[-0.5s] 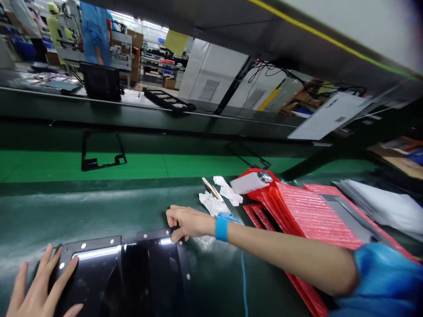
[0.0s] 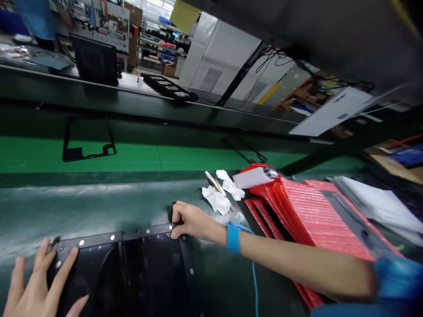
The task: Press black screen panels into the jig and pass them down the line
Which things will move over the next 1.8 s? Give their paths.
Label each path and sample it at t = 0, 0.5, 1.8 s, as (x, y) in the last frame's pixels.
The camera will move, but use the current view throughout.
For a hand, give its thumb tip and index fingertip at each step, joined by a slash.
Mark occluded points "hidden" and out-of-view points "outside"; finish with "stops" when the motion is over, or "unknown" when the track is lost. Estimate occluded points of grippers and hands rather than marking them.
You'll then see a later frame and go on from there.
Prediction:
black screen panel: (124, 282) (117, 316) outside
right hand: (173, 237)/(177, 223) (178, 229)/(172, 227) (147, 251)/(146, 241)

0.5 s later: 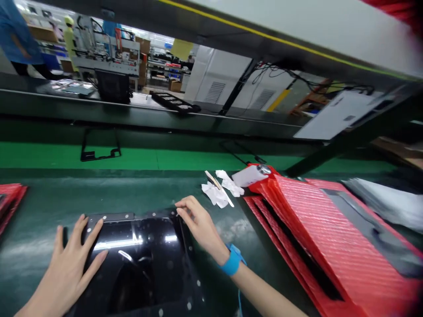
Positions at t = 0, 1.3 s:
right hand: (178, 210)/(174, 209) (153, 215)/(153, 214)

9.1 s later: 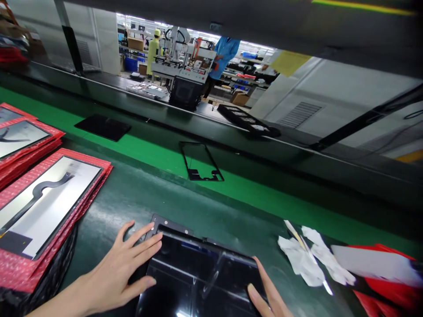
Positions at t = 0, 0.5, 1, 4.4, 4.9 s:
black screen panel: (202, 286) (198, 290) (208, 302) (190, 275) (195, 279)

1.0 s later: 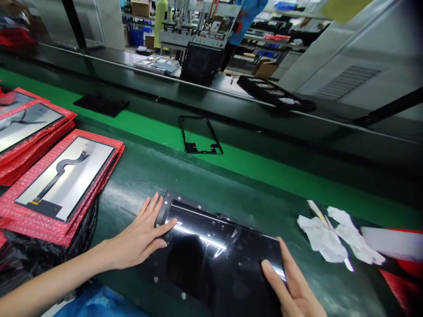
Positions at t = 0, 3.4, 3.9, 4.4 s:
black screen panel: (221, 266) (204, 244) (208, 248) hidden
right hand: (265, 257)/(280, 238) (259, 244)/(267, 230) (252, 233)/(264, 230) (292, 229)/(279, 227)

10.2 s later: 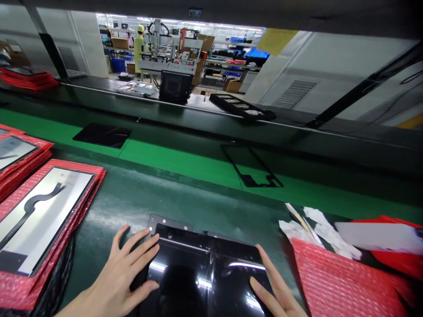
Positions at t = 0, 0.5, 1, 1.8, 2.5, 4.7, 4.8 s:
black screen panel: (206, 282) (206, 288) (210, 300) (197, 290) (200, 283) (201, 300) (197, 292)
left hand: (151, 273)/(161, 248) (145, 263)/(155, 239) (147, 269)/(161, 244) (150, 290)/(161, 245) (165, 268)/(163, 222) unknown

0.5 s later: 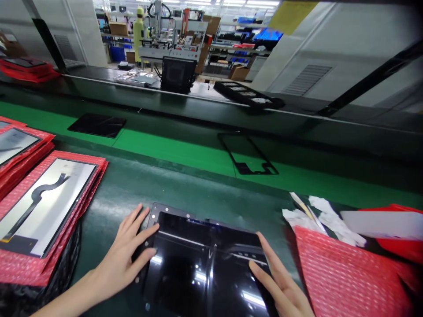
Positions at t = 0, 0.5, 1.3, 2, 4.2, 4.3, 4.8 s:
black screen panel: (208, 271) (212, 281) (199, 273) (202, 267) (203, 282) (199, 275) (203, 276)
left hand: (149, 248)/(158, 226) (151, 254)/(164, 231) (154, 273)/(165, 232) (168, 253)/(165, 211) unknown

